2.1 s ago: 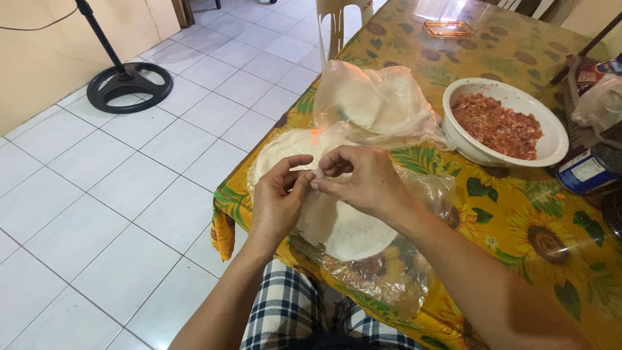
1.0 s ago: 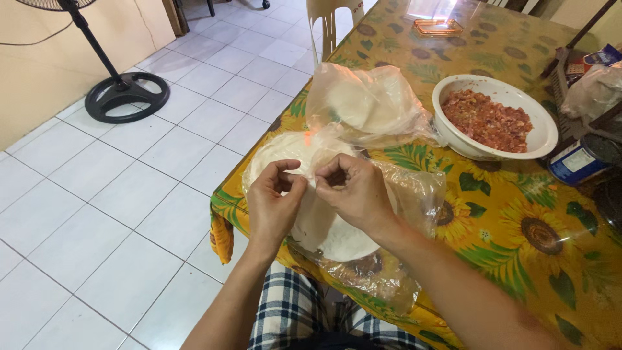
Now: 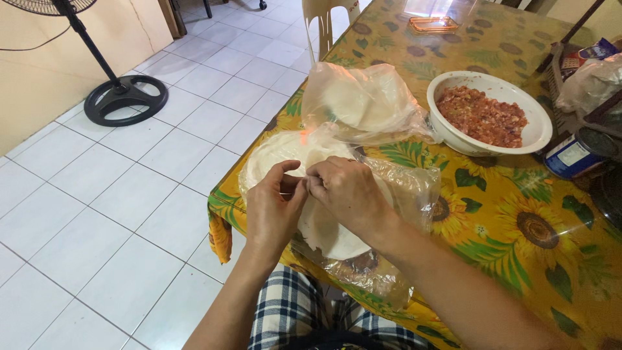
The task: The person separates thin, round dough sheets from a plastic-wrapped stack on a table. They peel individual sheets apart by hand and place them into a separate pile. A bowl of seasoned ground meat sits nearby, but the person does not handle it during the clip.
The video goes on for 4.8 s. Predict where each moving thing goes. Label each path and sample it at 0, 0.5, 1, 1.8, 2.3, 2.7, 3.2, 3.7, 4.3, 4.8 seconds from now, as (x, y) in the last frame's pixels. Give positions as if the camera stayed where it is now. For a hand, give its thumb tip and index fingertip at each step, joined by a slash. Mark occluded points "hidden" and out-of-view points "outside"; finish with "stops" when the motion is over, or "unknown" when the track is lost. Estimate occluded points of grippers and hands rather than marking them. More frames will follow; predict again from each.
thin round dough sheets stuck together: (328, 222) (330, 220) (332, 222) (339, 228) (340, 227) (340, 226) (339, 226) (337, 230) stops
left hand: (305, 181)/(299, 165) (307, 180)/(302, 167) (304, 181)/(308, 174) (315, 183)/(314, 173) (316, 179)/(316, 170) (310, 183)/(313, 178) (314, 182)/(312, 170) (314, 178)/(315, 179) (314, 182)/(316, 182) (319, 186)/(319, 186)
right hand: (309, 180)/(313, 174) (312, 180)/(316, 173) (318, 180)/(319, 174) (321, 179)/(323, 166) (325, 180)/(326, 173) (328, 181)/(328, 175) (325, 182)/(327, 178) (324, 186)/(325, 181) (322, 186)/(326, 176) (329, 188)/(327, 185)

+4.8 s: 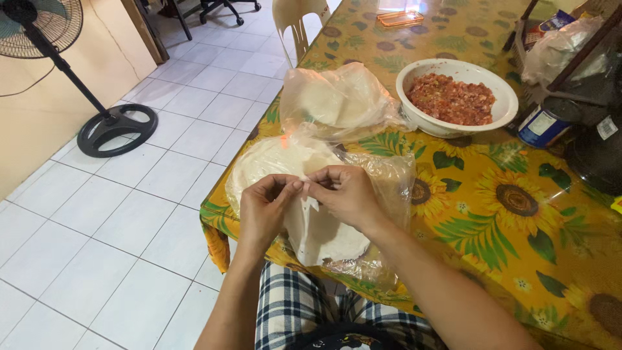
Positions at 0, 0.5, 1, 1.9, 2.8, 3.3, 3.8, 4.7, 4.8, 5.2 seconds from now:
thin round dough sheets stuck together: (321, 224) (324, 226) (325, 221) (291, 197) (296, 198) (293, 198) (295, 202) (294, 209) (296, 212) (296, 215)
left hand: (298, 183)/(299, 184) (302, 188)/(303, 191) (306, 176)/(308, 178) (328, 195)/(325, 196) (327, 192)/(329, 197) (333, 182)/(328, 181) (323, 181)/(318, 183) (324, 190)/(321, 185) (324, 187)/(319, 182) (328, 193)/(321, 183)
right hand: (307, 185)/(306, 182) (314, 183)/(316, 186) (321, 182)/(320, 184) (341, 204)/(329, 200) (337, 189)/(328, 195) (336, 200)/(330, 205) (328, 187)/(324, 194) (334, 200)/(324, 190) stops

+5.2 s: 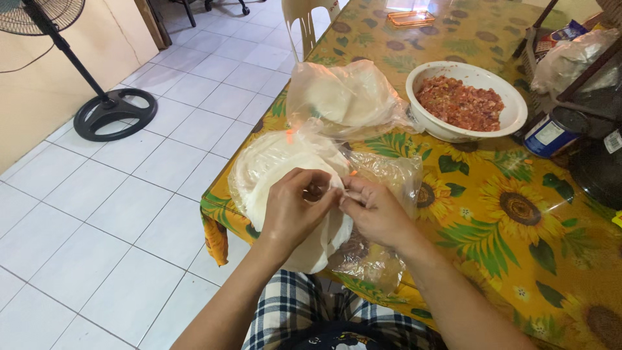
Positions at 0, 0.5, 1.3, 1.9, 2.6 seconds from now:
thin round dough sheets stuck together: (299, 211) (298, 210) (300, 201) (309, 202) (308, 192)
left hand: (333, 190)/(326, 180) (335, 191)/(330, 184) (316, 183)/(313, 188) (303, 182)/(303, 187) (314, 179)/(308, 199)
right hand: (337, 199)/(325, 186) (343, 198)/(330, 186) (328, 199)/(323, 192) (332, 202)/(327, 198) (324, 186)/(323, 188)

